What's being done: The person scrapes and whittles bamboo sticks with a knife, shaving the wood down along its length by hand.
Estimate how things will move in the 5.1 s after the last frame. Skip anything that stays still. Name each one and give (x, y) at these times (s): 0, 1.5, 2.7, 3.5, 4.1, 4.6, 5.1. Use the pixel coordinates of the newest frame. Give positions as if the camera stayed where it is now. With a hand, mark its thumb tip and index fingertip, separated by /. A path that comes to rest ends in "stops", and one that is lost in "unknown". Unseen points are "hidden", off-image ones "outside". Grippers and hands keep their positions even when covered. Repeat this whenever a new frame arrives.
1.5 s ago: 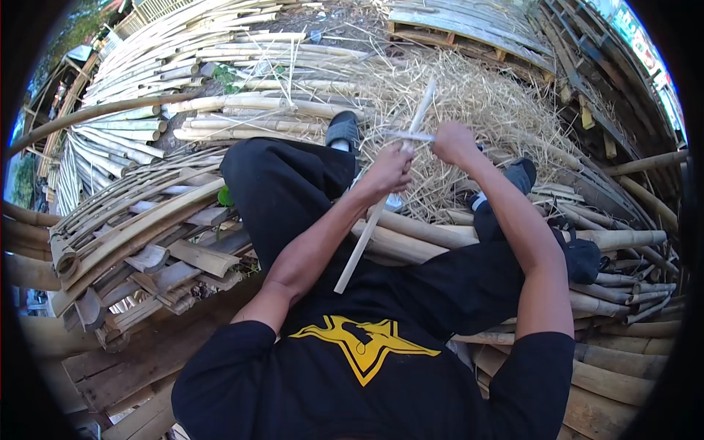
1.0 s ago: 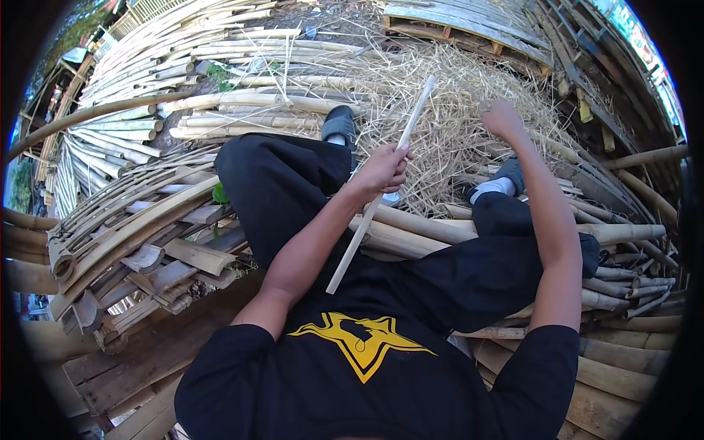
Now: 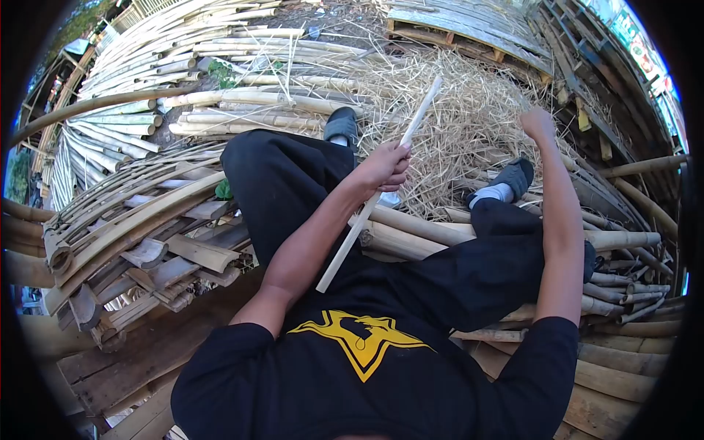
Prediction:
knife with black handle: (526, 110) (422, 140) (419, 135) (431, 113) (477, 95) (416, 142) (476, 111)
left hand: (410, 144)/(408, 158) (403, 158)/(394, 167) (398, 138)/(405, 146) (401, 150)/(402, 159) (399, 150)/(402, 160) (400, 155)/(393, 162) (398, 149)/(399, 163)
right hand: (521, 117)/(526, 117) (437, 142)/(442, 142) (433, 144)/(443, 146) (440, 126)/(446, 126) (483, 107)/(491, 109) (429, 144)/(436, 146) (473, 117)/(483, 123)

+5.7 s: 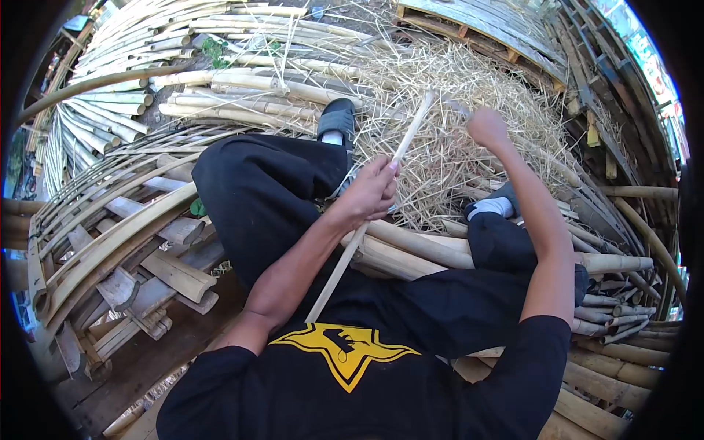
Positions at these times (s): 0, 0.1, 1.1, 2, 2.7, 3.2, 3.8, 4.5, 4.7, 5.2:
thin bamboo stick: (374, 203) (376, 202) (371, 204) (377, 199) (380, 198) (410, 174) (415, 193) (453, 113) (434, 108) (439, 122)
knife with black handle: (465, 112) (495, 116) (510, 115) (506, 117) (513, 118) (505, 87) (549, 113) (484, 123) (496, 129) (554, 101)
left hand: (396, 160)/(400, 174) (401, 163)/(404, 178) (391, 161)/(386, 176) (402, 157)/(400, 177) (400, 156)/(399, 175) (409, 143)/(433, 176) (411, 206)/(411, 219) (427, 148)/(420, 128) (440, 130)/(429, 92) (473, 130)/(447, 126)
right hand: (471, 125)/(477, 127) (492, 120)/(498, 123) (514, 125)/(519, 128) (502, 119)/(508, 123) (503, 113)/(511, 120) (474, 88)/(482, 106) (531, 97)/(522, 114) (469, 137)/(470, 138) (491, 149)/(492, 149) (540, 114)/(541, 125)

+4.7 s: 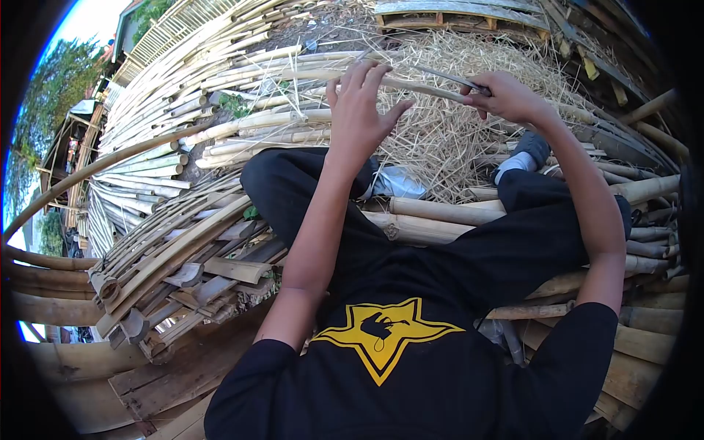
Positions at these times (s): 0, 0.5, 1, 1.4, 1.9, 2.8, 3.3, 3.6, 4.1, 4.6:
thin bamboo stick: (407, 85) (414, 93) (418, 112) (409, 128) (405, 147) (379, 165) (384, 165) (391, 162) (360, 188) (364, 177)
knife with black handle: (462, 81) (495, 36) (457, 88) (431, 91) (420, 108) (409, 115) (408, 133) (411, 133) (511, 98) (387, 134)
left hand: (408, 95)/(388, 72) (441, 89)/(423, 95) (440, 97)/(440, 106) (427, 100)/(430, 115) (420, 114)/(420, 125) (391, 138)/(394, 148) (400, 142)/(404, 150) (405, 140)/(406, 149) (377, 162)/(377, 174) (377, 148)/(380, 160)
right hand: (463, 98)/(468, 99) (486, 51)/(497, 62) (459, 98)/(484, 104) (447, 103)/(463, 104) (441, 111)/(445, 108) (410, 125)/(434, 124) (421, 146)/(434, 143) (424, 142)/(434, 141) (501, 98)/(507, 102) (404, 140)/(411, 137)

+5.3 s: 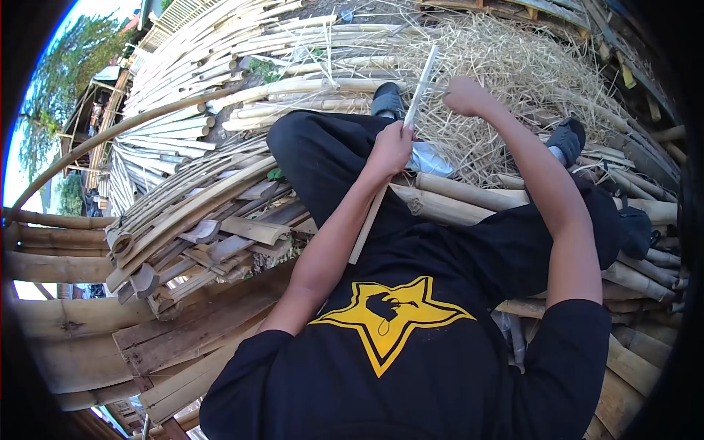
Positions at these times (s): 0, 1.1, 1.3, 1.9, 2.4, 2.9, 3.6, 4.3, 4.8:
thin bamboo stick: (397, 154) (389, 155) (380, 175) (393, 163) (371, 186) (387, 162) (392, 166) (392, 182) (378, 178)
knife with black handle: (439, 91) (418, 111) (514, 89) (432, 103) (518, 92) (430, 93) (491, 78) (475, 90) (448, 86)
left hand: (411, 127)/(409, 139) (399, 120)/(399, 136) (396, 148)/(392, 166) (409, 134)/(407, 152) (388, 163)/(387, 182) (404, 134)/(395, 147) (407, 145)/(405, 163) (410, 155)/(408, 172) (397, 152)/(395, 171)
right hand: (453, 98)/(458, 98) (434, 112)/(443, 110) (509, 90)/(514, 94) (447, 107)/(451, 107) (510, 92)/(514, 94) (443, 99)/(450, 101) (495, 82)/(501, 84) (483, 97)/(487, 96) (461, 98)/(466, 98)

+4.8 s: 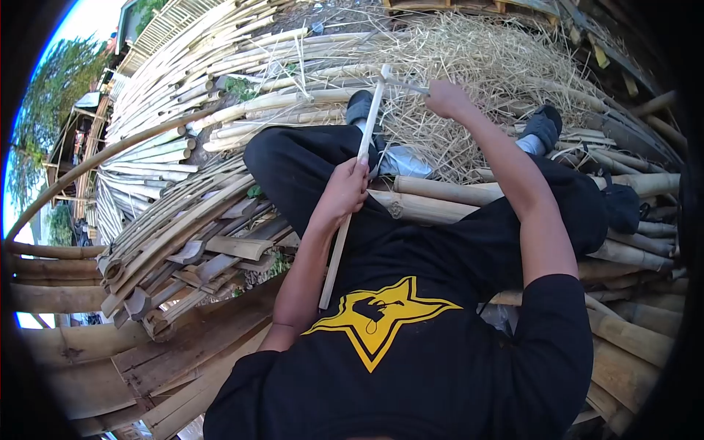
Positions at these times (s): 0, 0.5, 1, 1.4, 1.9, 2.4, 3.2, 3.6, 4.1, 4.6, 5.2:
thin bamboo stick: (354, 185) (358, 182) (363, 136) (375, 83) (357, 51) (337, 30) (447, 100) (451, 108) (429, 90) (420, 92) (410, 90)
knife with black handle: (418, 88) (406, 88) (504, 40) (494, 36) (416, 66) (458, 41) (519, 23) (509, 31) (470, 33) (475, 47) (445, 56)
left hand: (371, 158)/(370, 176) (368, 162)/(367, 179) (376, 114)/(378, 132) (391, 46)/(400, 48) (347, 20)/(356, 16) (350, 32)/(341, 40) (463, 97)/(456, 103) (465, 103)/(464, 110) (446, 83)/(447, 96) (433, 66)/(437, 75) (428, 67)/(423, 67)
right hand: (431, 99)/(436, 98) (423, 92)/(426, 89) (516, 53)/(520, 51) (477, 42)/(495, 56) (399, 70)/(406, 93) (449, 57)/(465, 67) (524, 29)/(534, 33) (517, 37)/(527, 38) (481, 49)/(478, 31) (478, 54)/(491, 55) (453, 70)/(469, 75)

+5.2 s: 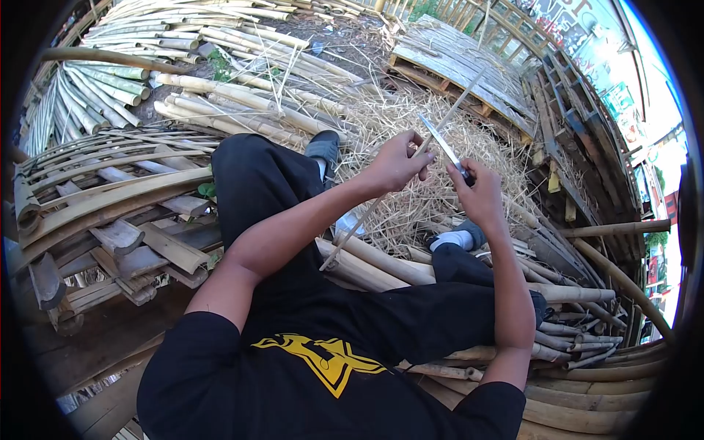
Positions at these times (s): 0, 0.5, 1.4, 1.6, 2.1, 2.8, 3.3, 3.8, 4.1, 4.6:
thin bamboo stick: (405, 166) (406, 168) (424, 191) (435, 189) (447, 183) (454, 161) (431, 126) (405, 130) (404, 128) (405, 136)
knife with black handle: (449, 152) (450, 161) (479, 165) (486, 165) (508, 168) (512, 173) (476, 175) (440, 163) (395, 175) (395, 177)
left hand: (433, 156)/(425, 152) (433, 161)/(433, 154) (449, 188)/(456, 177) (443, 143)/(447, 156) (386, 98)/(442, 128) (400, 87)/(447, 100) (420, 105)/(428, 112) (411, 128)/(399, 132) (410, 128)/(397, 130) (412, 135)/(399, 139)
right hand: (451, 168)/(459, 176) (452, 175)/(459, 183) (465, 165)/(462, 177) (474, 161)/(471, 172) (497, 163)/(494, 176) (509, 163)/(500, 170) (476, 164)/(466, 172) (428, 172)/(428, 170) (389, 187)/(394, 183) (387, 189)/(389, 194)

